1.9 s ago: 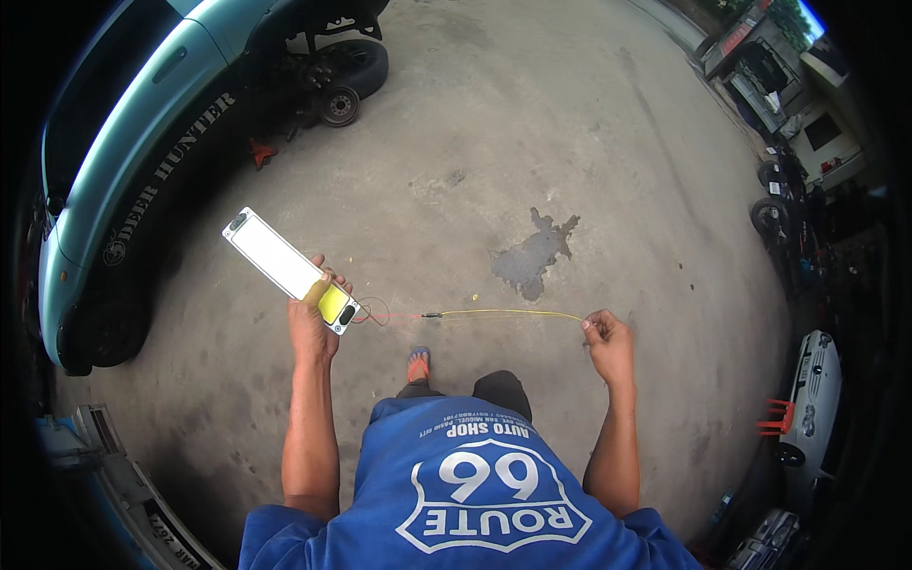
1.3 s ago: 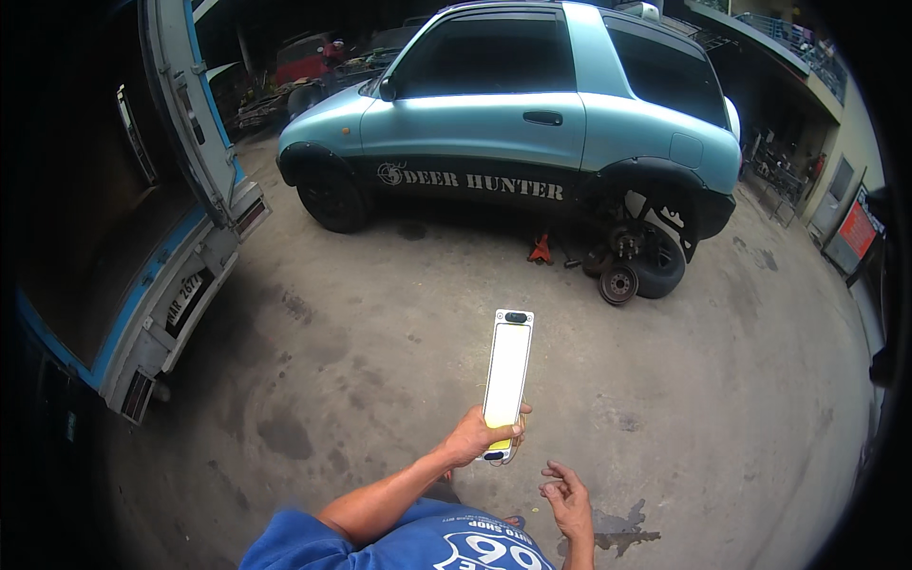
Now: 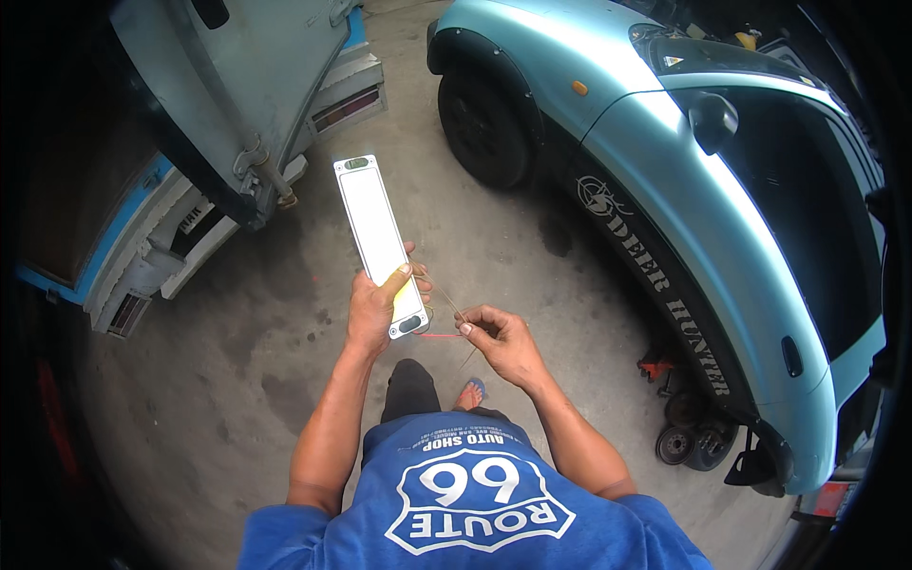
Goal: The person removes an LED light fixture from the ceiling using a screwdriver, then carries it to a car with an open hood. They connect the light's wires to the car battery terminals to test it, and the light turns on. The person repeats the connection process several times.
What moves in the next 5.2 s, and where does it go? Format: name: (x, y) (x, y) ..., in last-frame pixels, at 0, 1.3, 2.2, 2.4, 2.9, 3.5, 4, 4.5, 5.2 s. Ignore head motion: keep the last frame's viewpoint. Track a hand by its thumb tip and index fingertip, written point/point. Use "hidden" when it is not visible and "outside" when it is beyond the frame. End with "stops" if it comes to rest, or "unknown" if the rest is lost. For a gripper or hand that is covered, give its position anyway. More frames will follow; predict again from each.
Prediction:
rectangular LED light panel with wires: (380, 245) outside outside outside outside outside outside outside outside
left hand: (409, 265)/(409, 248) outside outside outside outside outside outside outside outside
right hand: (464, 325)/(464, 313) (464, 2)/(457, 4) outside outside outside outside outside outside outside

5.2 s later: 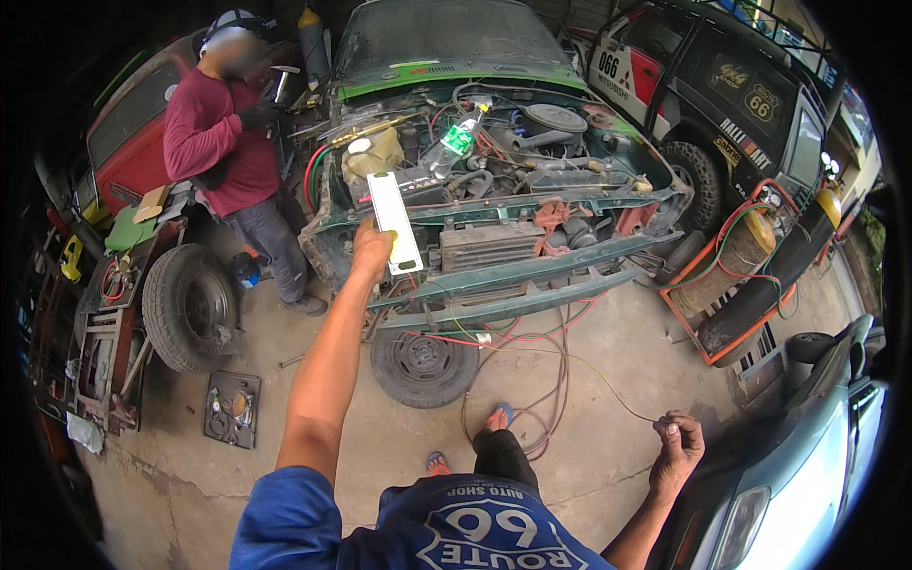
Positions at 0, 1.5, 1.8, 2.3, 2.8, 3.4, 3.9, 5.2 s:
rectangular LED light panel with wires: (395, 222) (398, 184) stops
left hand: (393, 237)/(380, 219) (428, 372)/(424, 374) (400, 395)/(393, 391) (370, 413)/(369, 411) (380, 270)/(382, 274) (347, 188)/(346, 185) (351, 196)/(350, 195) (347, 194)/(351, 193)
right hand: (671, 425)/(673, 424) (523, 186)/(521, 187) (519, 189)/(516, 189) (514, 194)/(511, 193) (498, 195)/(496, 194) (460, 178)/(463, 177) (427, 166)/(426, 165) (432, 167)/(426, 167)

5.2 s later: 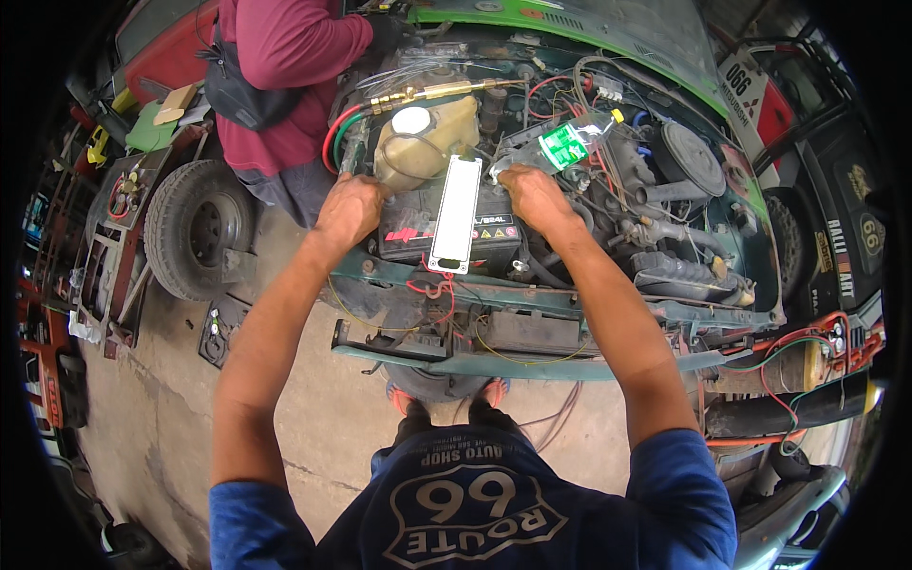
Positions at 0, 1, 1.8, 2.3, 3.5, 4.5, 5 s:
rectangular LED light panel with wires: (456, 214) (456, 214) (456, 214) (456, 216) outside outside outside
left hand: (377, 199)/(384, 197) (376, 204)/(385, 201) (381, 204)/(386, 200) (427, 231)/(432, 231) outside outside outside
right hand: (517, 188)/(506, 184) (512, 184)/(506, 180) (503, 194)/(505, 190) (453, 249)/(460, 256) outside outside outside

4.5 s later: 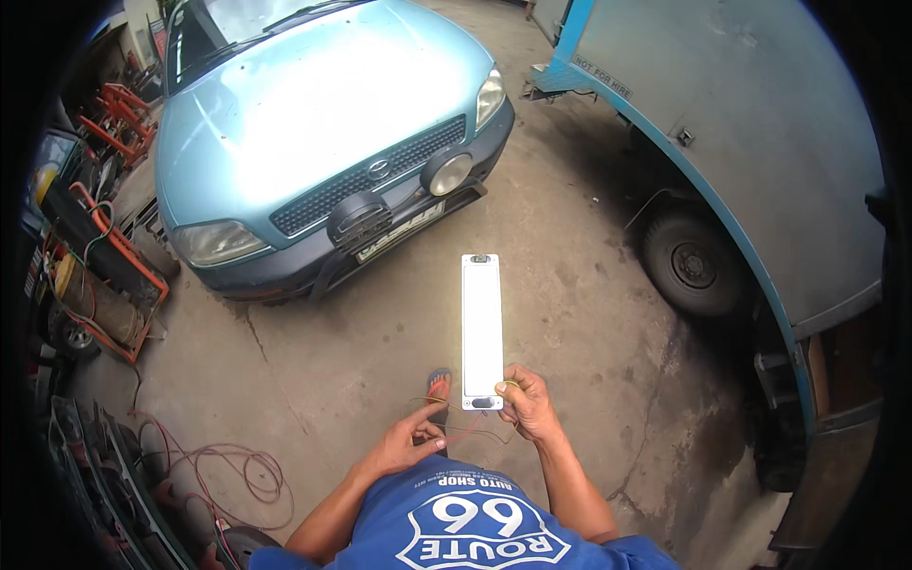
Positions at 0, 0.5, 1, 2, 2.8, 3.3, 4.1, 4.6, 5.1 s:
rectangular LED light panel with wires: (482, 331) (609, 206) (547, 94) (505, 23) (468, 13) (457, 11) (455, 1) outside outside
left hand: (441, 441)/(447, 421) (604, 220)/(606, 224) (558, 105)/(556, 104) (512, 26)/(511, 28) (457, 10)/(480, 14) (468, 12)/(460, 15) outside/(458, 1) outside outside
right hand: (496, 388)/(495, 388) (612, 236)/(610, 238) (600, 121)/(594, 122) (533, 43)/(530, 45) (519, 27)/(516, 29) (499, 25)/(497, 28) (487, 9)/(485, 10) outside/(469, 1) outside

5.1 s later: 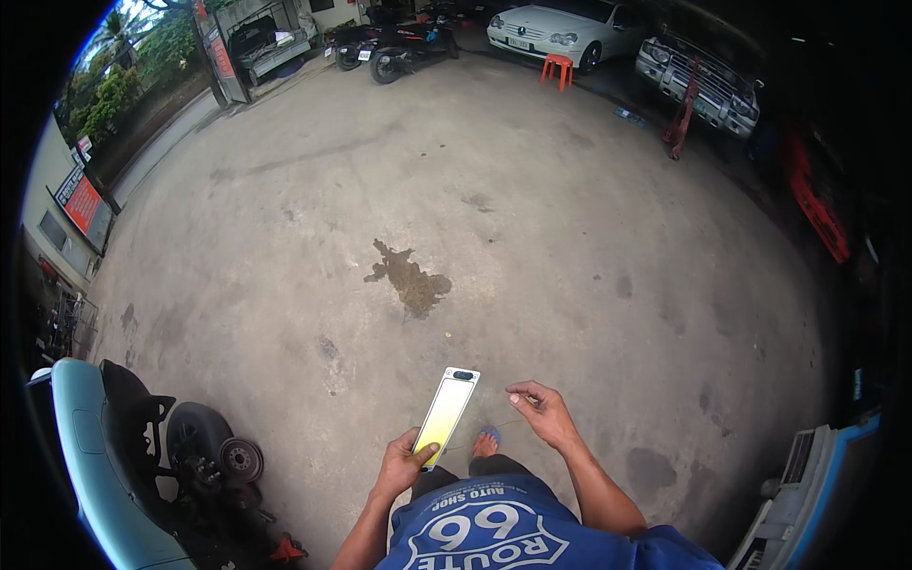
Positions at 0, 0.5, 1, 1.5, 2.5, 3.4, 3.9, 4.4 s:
rectangular LED light panel with wires: (443, 415) (405, 198) (361, 169) (379, 334) outside hidden hidden hidden
left hand: (437, 447)/(435, 441) (401, 228)/(404, 227) (366, 192)/(362, 191) (397, 337)/(391, 345) outside unknown
right hand: (509, 399)/(508, 391) (414, 172)/(413, 166) (360, 145)/(349, 141) (360, 311)/(351, 315) outside unknown

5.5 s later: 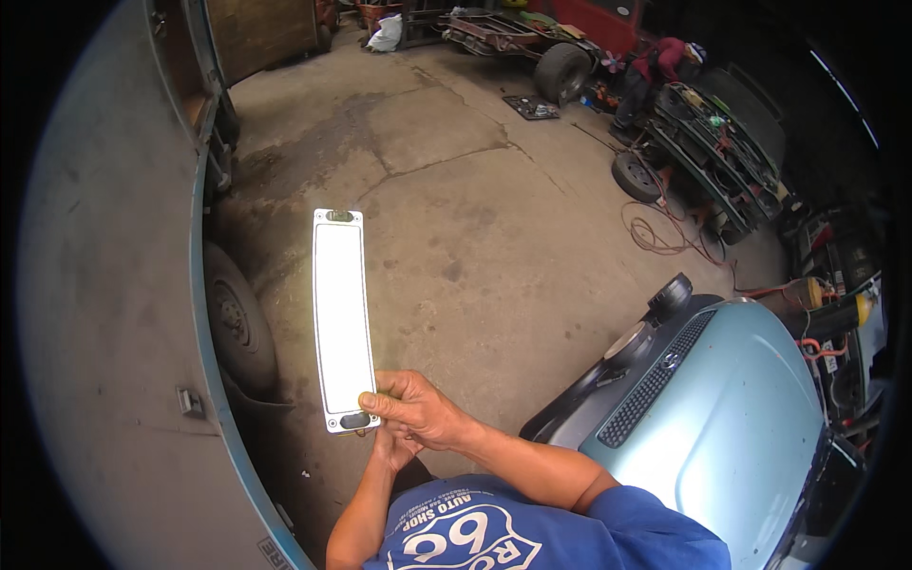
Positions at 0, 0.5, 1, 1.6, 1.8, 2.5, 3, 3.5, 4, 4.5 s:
rectangular LED light panel with wires: (342, 321) (609, 153) (671, 144) (702, 125) (709, 125) (716, 133) stops
left hand: (386, 400)/(415, 399) (448, 237)/(456, 241) (560, 111)/(557, 113) (645, 83)/(645, 86) (655, 84)/(656, 86) (679, 94)/(680, 95) stops
right hand: (364, 399)/(347, 400) (592, 188)/(582, 194) (661, 155)/(656, 160) (696, 130)/(692, 132) (703, 128)/(700, 130) (710, 140)/(707, 141) (705, 138)/(703, 142) (708, 136)/(705, 140) (711, 110)/(709, 112) (698, 116)/(698, 117)

